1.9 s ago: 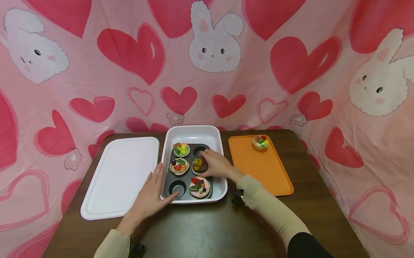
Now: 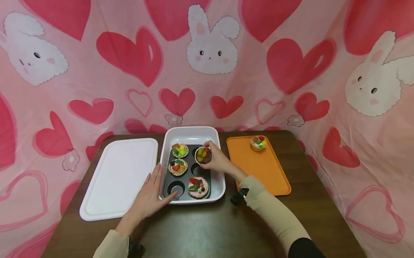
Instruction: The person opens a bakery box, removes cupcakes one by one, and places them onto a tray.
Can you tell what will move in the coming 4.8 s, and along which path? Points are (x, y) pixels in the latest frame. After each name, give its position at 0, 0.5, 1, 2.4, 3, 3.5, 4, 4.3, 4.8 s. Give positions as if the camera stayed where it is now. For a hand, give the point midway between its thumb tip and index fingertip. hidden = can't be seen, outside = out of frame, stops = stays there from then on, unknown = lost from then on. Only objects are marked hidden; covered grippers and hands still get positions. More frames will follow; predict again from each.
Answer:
chocolate cupcake with yellow topping: (203, 155) (205, 152) (213, 146) (230, 142) (235, 142) stops
right hand: (201, 158) (204, 152) (213, 146) (231, 143) (237, 142) stops

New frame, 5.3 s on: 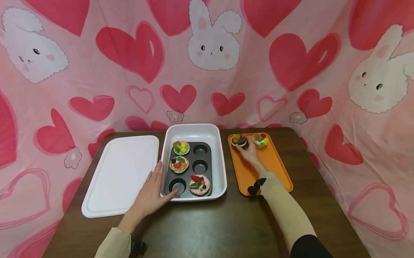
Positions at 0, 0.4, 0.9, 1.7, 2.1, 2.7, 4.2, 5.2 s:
right hand: (240, 141) (241, 142) (242, 144) (245, 150) (240, 155) (222, 167) (197, 186) (197, 187)

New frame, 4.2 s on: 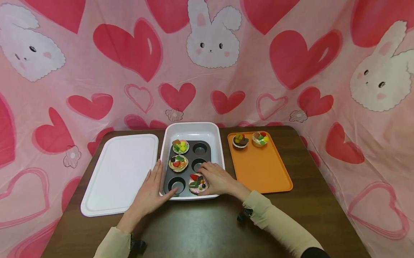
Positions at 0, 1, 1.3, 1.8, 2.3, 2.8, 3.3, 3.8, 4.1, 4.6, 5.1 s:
pink cupcake with strawberries: (199, 183) (199, 184) (199, 184) (199, 182) (199, 179) (201, 174) (204, 168) (211, 159) (217, 156) (226, 153) (234, 153)
right hand: (196, 185) (196, 186) (197, 186) (197, 185) (197, 181) (198, 177) (202, 171) (211, 160) (219, 157) (228, 154) (236, 155)

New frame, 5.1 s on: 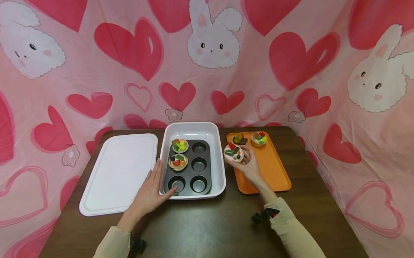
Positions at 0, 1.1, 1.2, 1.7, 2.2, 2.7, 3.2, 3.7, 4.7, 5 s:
pink cupcake with strawberries: (234, 153) (250, 153) (252, 153) (258, 153) (263, 154) (265, 154) stops
right hand: (236, 154) (253, 154) (254, 153) (262, 153) (267, 154) stops

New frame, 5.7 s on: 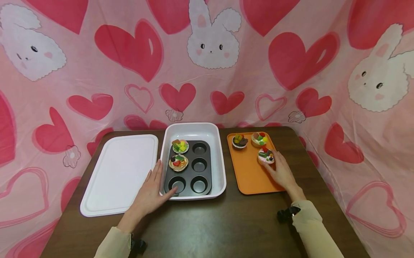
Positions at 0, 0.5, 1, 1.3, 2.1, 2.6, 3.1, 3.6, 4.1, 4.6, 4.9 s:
right hand: (269, 157) (269, 152) (250, 145) (234, 146) (204, 147) (193, 146) (187, 146) (185, 146) (181, 146) stops

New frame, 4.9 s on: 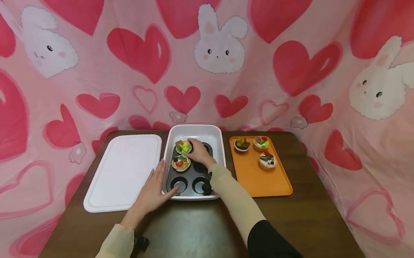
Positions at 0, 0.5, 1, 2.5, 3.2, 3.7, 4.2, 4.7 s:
cupcake with yellow and green fruit: (184, 147) (184, 147) (185, 142) (208, 144) (226, 146) (238, 149) (243, 155) (243, 158)
right hand: (184, 148) (183, 149) (183, 144) (208, 144) (228, 147) (241, 151) (247, 157) (246, 159)

